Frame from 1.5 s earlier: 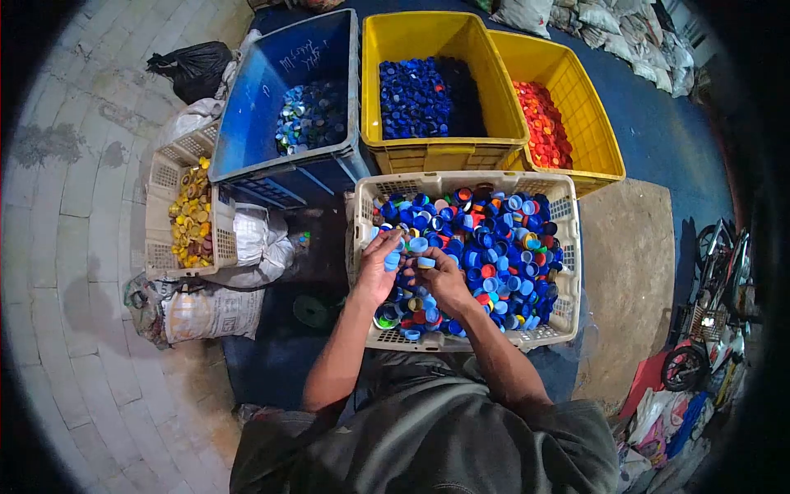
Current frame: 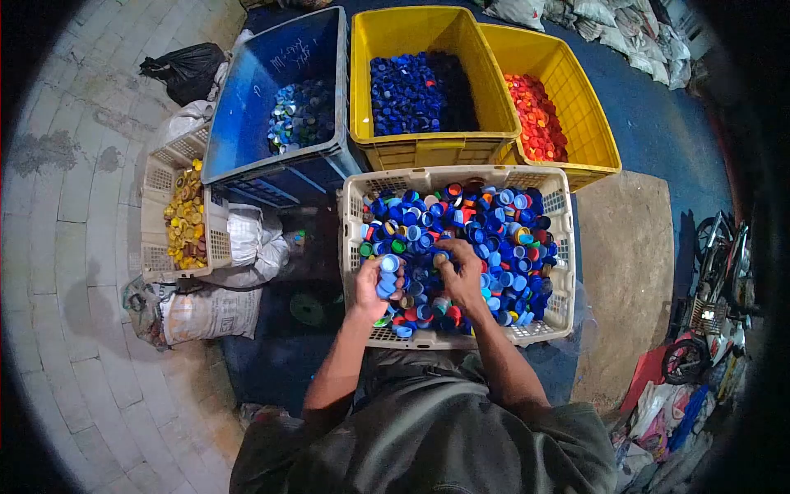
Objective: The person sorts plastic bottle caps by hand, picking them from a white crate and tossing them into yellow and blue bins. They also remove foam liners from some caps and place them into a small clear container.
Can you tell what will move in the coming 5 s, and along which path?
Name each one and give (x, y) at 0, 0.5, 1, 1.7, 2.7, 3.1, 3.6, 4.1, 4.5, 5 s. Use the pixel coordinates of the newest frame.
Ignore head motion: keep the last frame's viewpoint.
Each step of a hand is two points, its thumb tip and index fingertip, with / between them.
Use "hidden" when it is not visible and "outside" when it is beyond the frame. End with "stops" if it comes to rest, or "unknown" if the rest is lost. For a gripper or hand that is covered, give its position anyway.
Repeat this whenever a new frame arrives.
bunch of light blue bottle caps: (388, 275) (379, 270) (380, 256) (362, 240) hidden hidden hidden hidden hidden hidden
small bunch of light blue bottle caps: (441, 258) (422, 260) (403, 262) (388, 251) hidden hidden hidden hidden hidden hidden
bunch of dark blue bottle caps: hidden hidden hidden hidden hidden hidden hidden (385, 244) (391, 227) (411, 230)
left hand: (380, 256)/(400, 261) (371, 254)/(383, 242) (358, 241)/(374, 230) (339, 234)/(355, 225) (376, 208)/(380, 209) (426, 223)/(420, 203) (408, 218)/(404, 209) (381, 237)/(384, 228) (406, 227)/(394, 212) (412, 220)/(405, 204)
right hand: (437, 256)/(438, 245) (413, 242)/(414, 220) (387, 267)/(394, 252) (389, 251)/(380, 233) (419, 267)/(419, 257) (470, 273)/(470, 265) (460, 245)/(462, 237) (429, 207)/(421, 193) (439, 216)/(441, 194) (475, 274)/(475, 264)

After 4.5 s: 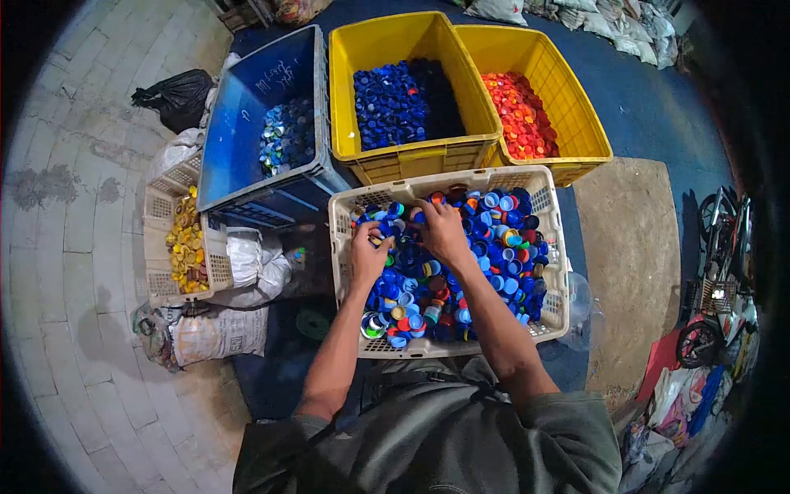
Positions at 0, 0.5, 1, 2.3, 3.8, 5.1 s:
bunch of dark blue bottle caps: (377, 241) (394, 243) (414, 245) hidden hidden hidden
left hand: (391, 240)/(378, 226) (397, 232)/(389, 217) (418, 231)/(422, 228) (470, 247)/(462, 234) (402, 186)/(409, 185) (434, 271)/(435, 264)
right hand: (422, 226)/(421, 204) (460, 281)/(460, 271) (489, 261)/(490, 256) (499, 273)/(494, 261) (503, 206)/(504, 193) (466, 311)/(481, 295)

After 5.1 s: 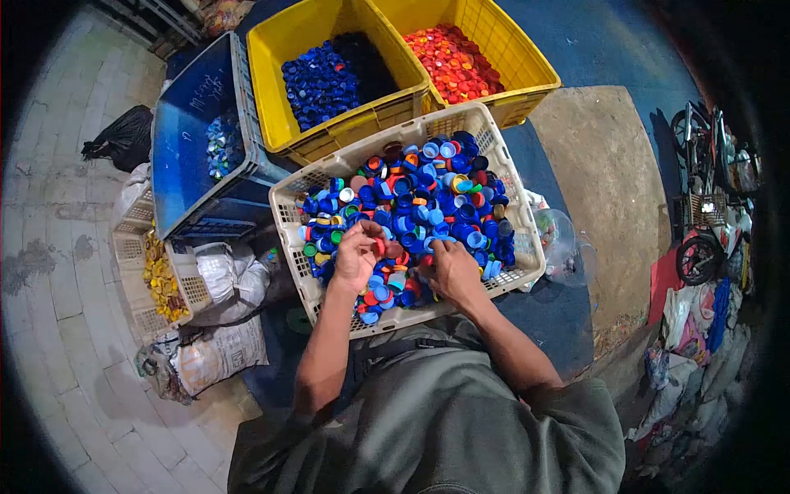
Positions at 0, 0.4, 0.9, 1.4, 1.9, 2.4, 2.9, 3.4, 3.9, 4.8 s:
bunch of red bottle caps: (378, 247) (401, 257) (405, 250) (343, 274) (366, 299) (373, 300) (353, 271) (407, 237) (471, 72) hidden
bunch of red bottle caps: (427, 261) (436, 258) (450, 254) (437, 255) (425, 255) (412, 256) (426, 250) (446, 234) (499, 78) hidden
left hand: (378, 236)/(378, 229) (403, 262)/(394, 253) (404, 253)/(401, 241) (337, 248)/(344, 254) (361, 305)/(365, 289) (372, 303)/(373, 291) (365, 272)/(361, 266) (397, 220)/(404, 214) (442, 51)/(467, 61) (435, 190)/(431, 178)
right hand: (427, 270)/(438, 251) (427, 258)/(440, 239) (447, 240)/(444, 230) (398, 288)/(393, 282) (389, 291)/(387, 281) (419, 245)/(421, 249) (430, 239)/(420, 231) (448, 248)/(440, 218) (498, 94)/(493, 82) (499, 226)/(499, 209)

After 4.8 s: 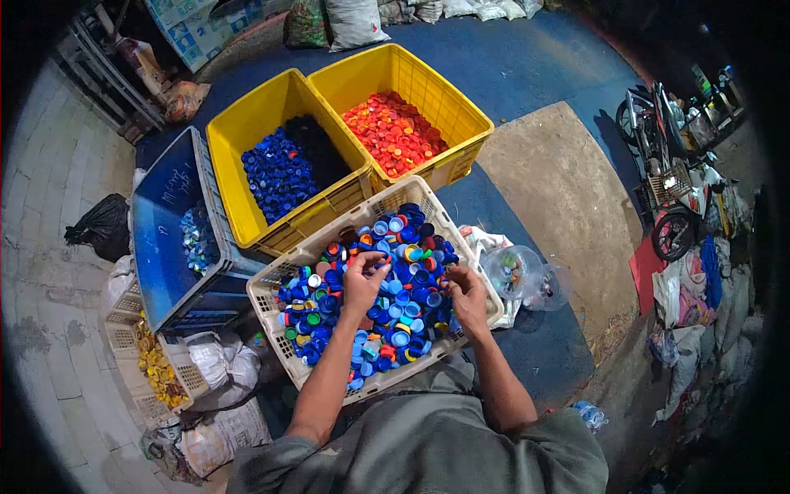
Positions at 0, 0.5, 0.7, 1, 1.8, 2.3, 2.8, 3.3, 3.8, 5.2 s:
bunch of light blue bottle caps: hidden hidden hidden hidden (381, 276) (370, 285) (354, 284) (351, 268) (348, 252) (349, 290)
left hand: (388, 266)/(383, 255) (418, 264)/(421, 243) (418, 262)/(421, 245) (414, 259)/(414, 246) (393, 276)/(390, 264) (365, 264)/(379, 261) (346, 256)/(361, 258) (386, 232)/(377, 214) (345, 240)/(356, 238) (341, 278)/(349, 266)
right hand: (451, 283)/(448, 269) (450, 297)/(449, 285) (452, 298)/(450, 288) (450, 293)/(450, 281) (442, 285)/(439, 272) (433, 265)/(432, 255) (397, 228)/(392, 213) (427, 261)/(425, 250) (397, 293)/(396, 271) (395, 289)/(387, 268)

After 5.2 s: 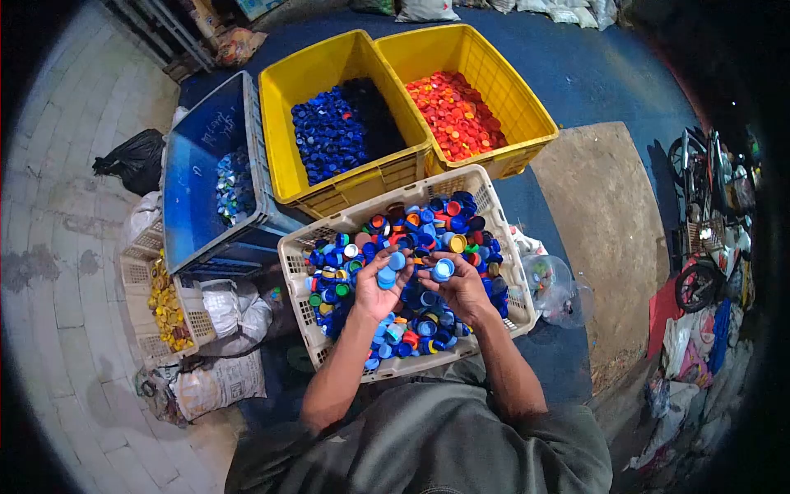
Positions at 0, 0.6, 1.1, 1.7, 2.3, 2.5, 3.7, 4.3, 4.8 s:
bunch of light blue bottle caps: (390, 270) (281, 262) hidden hidden hidden hidden hidden hidden hidden
small bunch of light blue bottle caps: (442, 269) (307, 246) hidden hidden hidden hidden hidden hidden hidden
left hand: (384, 257)/(395, 245) (273, 259)/(274, 245) (236, 258)/(245, 233) (367, 250)/(359, 236) (382, 231)/(375, 215) (382, 227)/(378, 217) (400, 246)/(398, 228) (366, 252)/(367, 238) (380, 224)/(365, 223)
right hand: (437, 280)/(434, 256) (303, 247)/(296, 244) (313, 258)/(311, 244) (404, 308)/(402, 297) (414, 309)/(412, 296) (413, 301)/(412, 288) (434, 254)/(435, 245) (417, 246)/(413, 236) (431, 251)/(434, 243)

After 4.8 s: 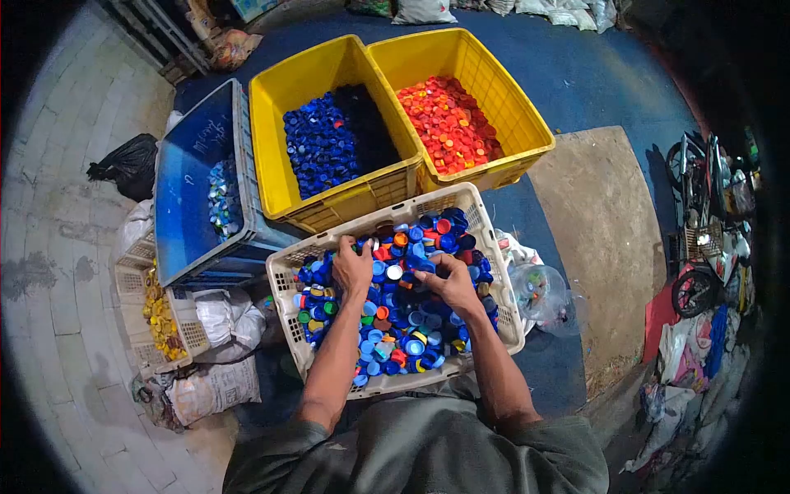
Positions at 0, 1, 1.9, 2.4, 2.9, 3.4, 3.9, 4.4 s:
bunch of dark blue bottle caps: (357, 283) (353, 291) (397, 280) (361, 232) hidden hidden hidden hidden
bunch of dark blue bottle caps: (423, 267) hidden (439, 285) (385, 224) hidden hidden hidden hidden
left hand: (368, 242)/(353, 241) (348, 268)/(353, 268) (393, 281)/(401, 256) (354, 224)/(366, 216) (340, 251)/(339, 241) (379, 275)/(378, 251) (343, 266)/(346, 260) (352, 298)/(348, 286)
right hand: (417, 274)/(422, 266) (413, 236)/(424, 228) (446, 300)/(435, 261) (384, 236)/(375, 223) (427, 252)/(425, 238) (445, 294)/(444, 282) (434, 291)/(436, 278) (395, 303)/(391, 289)

